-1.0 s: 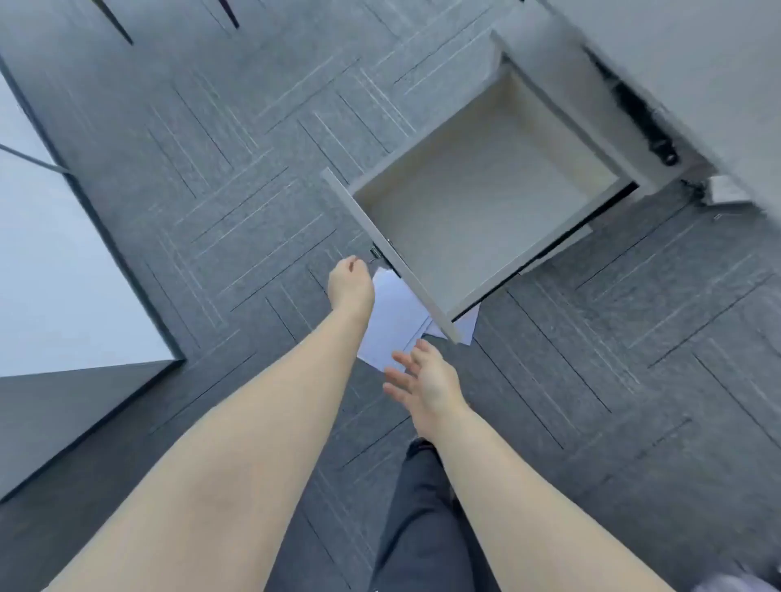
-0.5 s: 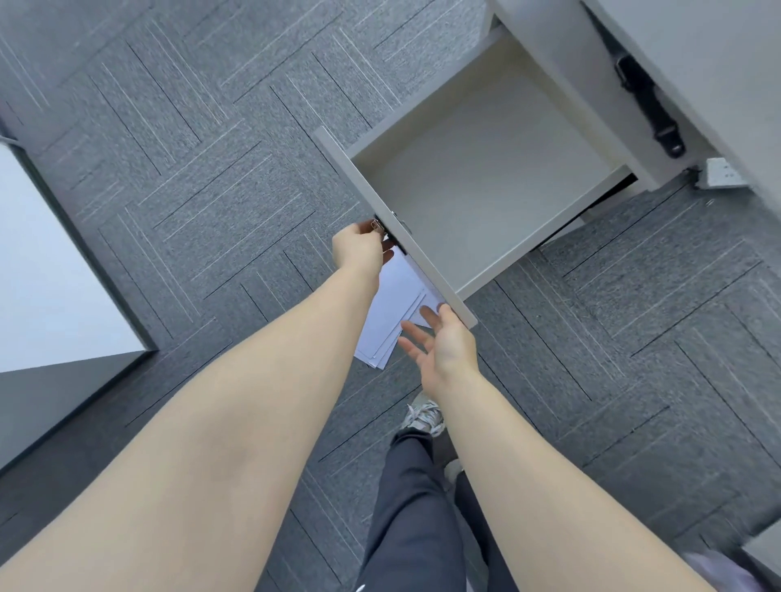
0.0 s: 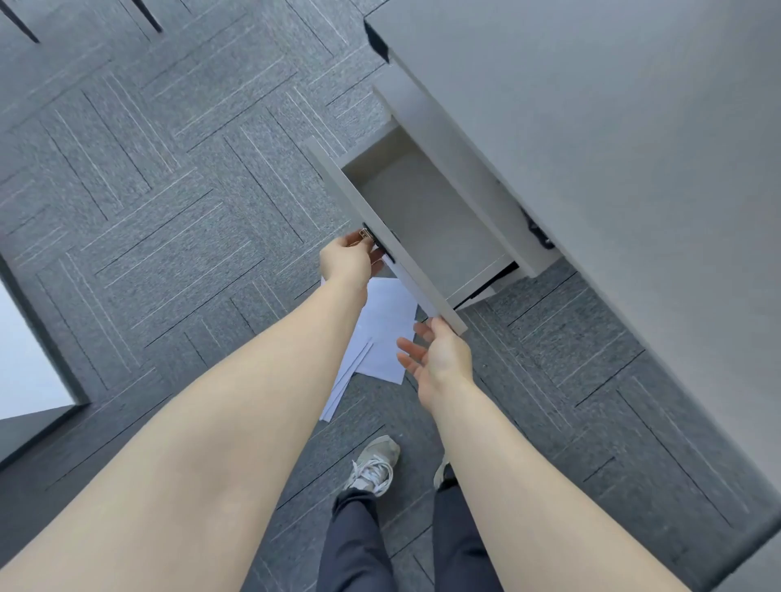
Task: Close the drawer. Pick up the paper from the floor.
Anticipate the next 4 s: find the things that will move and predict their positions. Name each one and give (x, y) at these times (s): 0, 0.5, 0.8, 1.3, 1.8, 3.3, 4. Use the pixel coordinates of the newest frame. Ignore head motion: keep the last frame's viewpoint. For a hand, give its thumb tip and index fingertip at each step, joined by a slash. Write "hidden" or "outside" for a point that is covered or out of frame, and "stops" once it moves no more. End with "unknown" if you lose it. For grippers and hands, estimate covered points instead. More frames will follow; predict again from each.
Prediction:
gray drawer with lock: (409, 226) (439, 196) (451, 195) (451, 198) (446, 194) hidden hidden
left hand: (371, 241)/(369, 233) (424, 203)/(419, 196) (434, 199)/(434, 187) (420, 196)/(416, 189) (421, 206)/(418, 222) (312, 354)/(308, 364) (354, 367)/(350, 375)
right hand: (434, 320)/(422, 321) (498, 276)/(485, 274) (505, 267)/(492, 259) (499, 265)/(484, 257) (475, 263)/(463, 254) (374, 310)/(376, 309) (373, 317)/(377, 310)

